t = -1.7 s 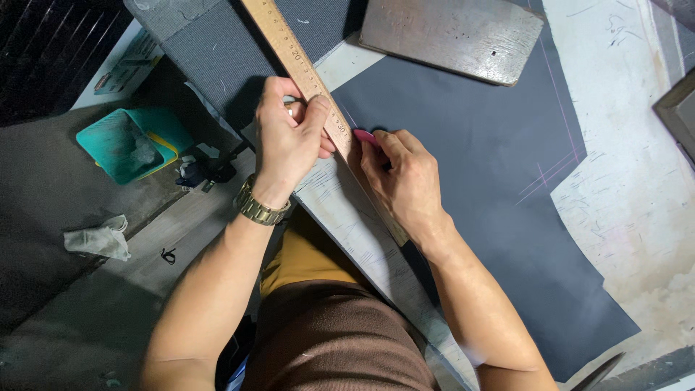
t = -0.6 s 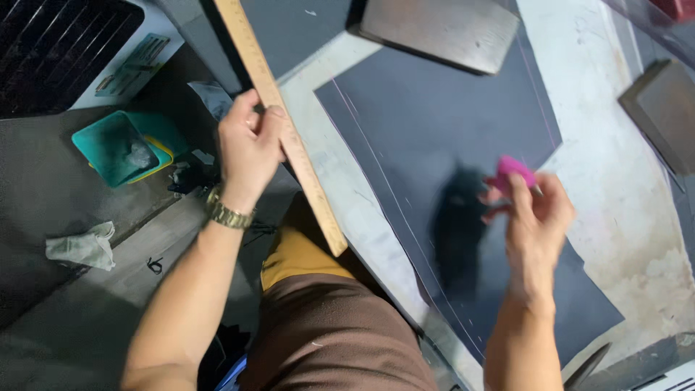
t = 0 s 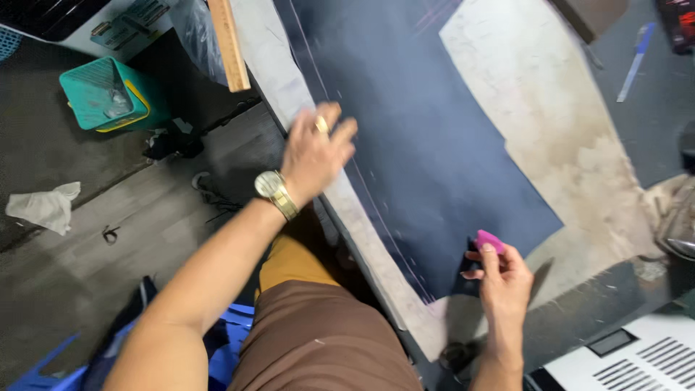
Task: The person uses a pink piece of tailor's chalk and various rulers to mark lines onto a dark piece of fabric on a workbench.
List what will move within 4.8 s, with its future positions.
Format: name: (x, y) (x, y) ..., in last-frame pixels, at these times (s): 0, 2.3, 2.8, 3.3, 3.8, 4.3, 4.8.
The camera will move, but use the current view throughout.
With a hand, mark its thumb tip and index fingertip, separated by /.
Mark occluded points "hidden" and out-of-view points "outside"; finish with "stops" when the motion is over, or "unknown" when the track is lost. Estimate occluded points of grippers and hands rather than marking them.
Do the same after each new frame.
pink tailor's chalk: (490, 241) (466, 324) stops
rectangular metal weight: outside outside outside outside (529, 46) (547, 32) (547, 32)
large tailor's scissors: (462, 350) (462, 350) (491, 318) (507, 338) (529, 349) stops
right hand: (486, 244)/(482, 235) (458, 327)/(464, 335) (495, 333)/(504, 343) (472, 343)/(482, 353) (357, 334)/(357, 339) (372, 331)/(376, 337) (455, 344)/(463, 341)

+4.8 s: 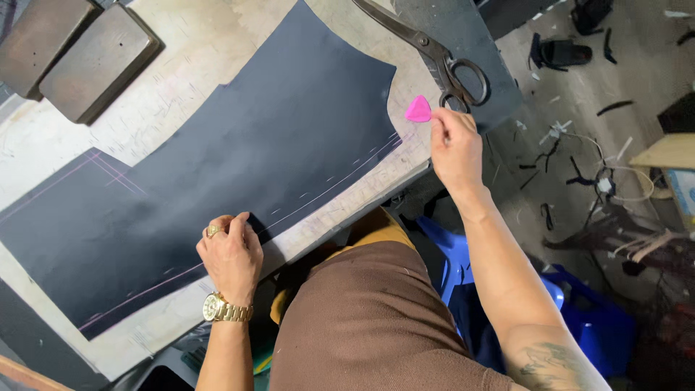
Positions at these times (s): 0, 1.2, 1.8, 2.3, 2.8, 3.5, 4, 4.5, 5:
dark fabric piece: (217, 179) (217, 179) (219, 180) (232, 176) (232, 168) (149, 216) (241, 29) (10, 218) (188, 204)
left hand: (244, 229)/(247, 218) (349, 151)/(350, 150) (282, 201)/(279, 185) (156, 270)/(147, 258) (141, 272)/(137, 264) (281, 114)/(288, 85) unknown
right hand: (436, 122)/(432, 113) (426, 65)/(420, 57) (362, 72)/(367, 46) (378, 59)/(387, 41) (391, 46)/(403, 26) (308, 117)/(304, 114) (274, 212)/(271, 168) (331, 87)/(311, 84) (278, 64)/(283, 47)

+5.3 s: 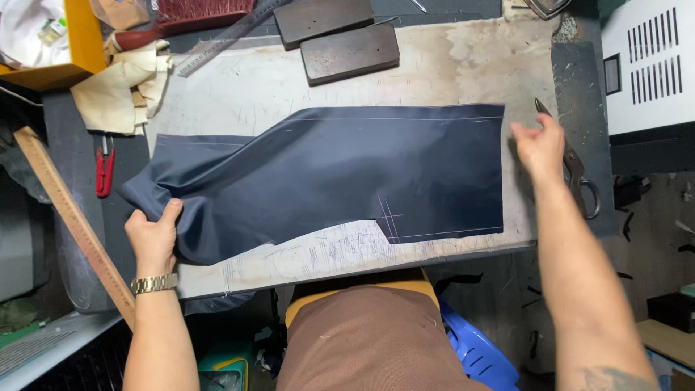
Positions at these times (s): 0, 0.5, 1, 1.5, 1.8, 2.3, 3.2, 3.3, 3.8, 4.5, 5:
dark fabric piece: (331, 176) (354, 184) (362, 168) (357, 165) (354, 166) (351, 162) (356, 163) stops
left hand: (178, 201)/(165, 214) (191, 216)/(168, 239) (180, 195)/(162, 218) (264, 199)/(267, 191) (265, 204)/(272, 199) (262, 209)/(266, 195) (277, 210)/(286, 197) (261, 215)/(271, 204) (254, 219)/(263, 204) (260, 216)/(267, 199) (250, 221)/(259, 204)
right hand: (509, 126)/(533, 116) (493, 184)/(515, 169) (498, 178)/(522, 163) (503, 171)/(513, 150) (495, 170)/(501, 150) (495, 175)/(499, 154) (476, 182)/(478, 163) (474, 183)/(477, 164) stops

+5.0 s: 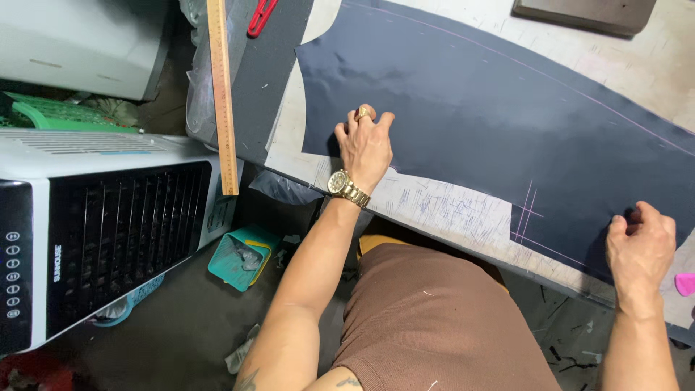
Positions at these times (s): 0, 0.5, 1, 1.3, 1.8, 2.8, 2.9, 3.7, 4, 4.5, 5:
wooden ruler: (223, 87) (223, 87) (223, 87) (223, 87) (223, 87) (223, 87) (223, 87) (223, 87) (223, 87) (223, 87) (220, 48)
pink tailor's chalk: (685, 283) (685, 283) (685, 283) (685, 283) (685, 283) (685, 283) (685, 283) (685, 283) (685, 283) (680, 279) (641, 257)
rectangular metal weight: (584, 14) (584, 14) (584, 14) (584, 14) (513, 52) (404, 108) (425, 110) (401, 113) stops
left hand: (372, 135)/(389, 122) (374, 121)/(384, 113) (379, 114)/(392, 105) (476, 51)/(491, 39) (564, 31)/outside (421, 142)/(423, 115) (447, 144)/(457, 126) (601, 196)/(627, 194) (626, 222)/(648, 218) (452, 144)/(461, 133) (224, 134)/(217, 129)
right hand: (621, 221)/(633, 206) (618, 224)/(629, 211) (616, 224)/(631, 209) (624, 223)/(641, 209) (644, 260)/(659, 255) outside outside outside outside (665, 281)/(694, 275) (631, 258)/(634, 269)

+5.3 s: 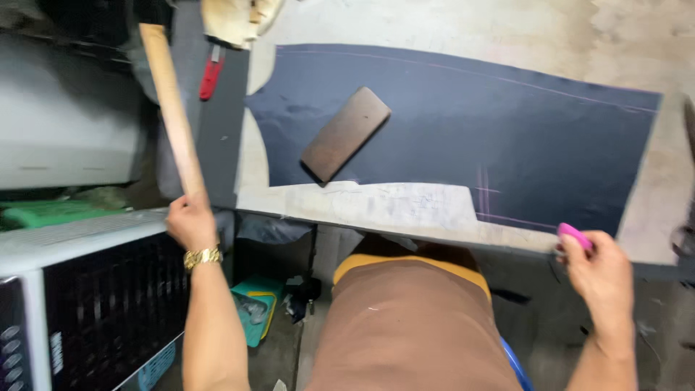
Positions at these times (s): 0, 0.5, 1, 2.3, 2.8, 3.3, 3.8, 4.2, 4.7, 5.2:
wooden ruler: (177, 125) (187, 132) (386, 182) stops
pink tailor's chalk: (574, 236) (574, 230) (564, 259) (497, 279) (562, 257) (484, 268) (471, 260) (526, 248) (598, 213) (598, 212)
clear plastic ruler: hidden hidden outside (493, 209) (435, 166) (490, 171) (487, 167) (490, 173) stops
left hand: (195, 198)/(191, 199) (208, 209)/(202, 205) outside (475, 187)/(481, 174) (456, 177)/(457, 163) (485, 189)/(490, 184) (489, 217)/(498, 191) (488, 231)/(496, 195) stops
right hand: (563, 232)/(567, 243) (567, 233)/(563, 237) (554, 262)/(547, 268) (498, 288)/(486, 292) (555, 261)/(538, 258) (485, 272)/(473, 264) (474, 264)/(463, 262) (526, 253)/(520, 245) (594, 216)/(591, 212) (596, 215)/(591, 214)

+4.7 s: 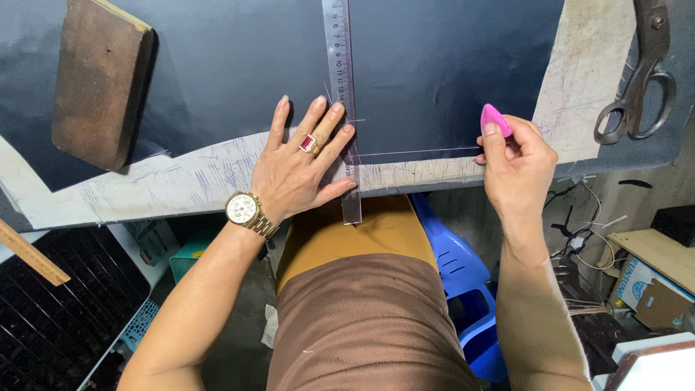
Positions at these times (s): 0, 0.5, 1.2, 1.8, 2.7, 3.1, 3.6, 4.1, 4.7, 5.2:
pink tailor's chalk: (494, 119) (494, 118) (495, 118) (496, 118) (496, 118) (498, 117) (497, 116) (497, 117) (383, 60) (360, 30)
right hand: (490, 125)/(487, 118) (492, 123)/(488, 120) (493, 122)/(489, 118) (492, 122)/(490, 117) (494, 121)/(491, 118) (494, 120)/(492, 116) (495, 120)/(492, 116) (494, 120)/(492, 116) (385, 67)/(397, 44) (358, 31)/(363, 49)

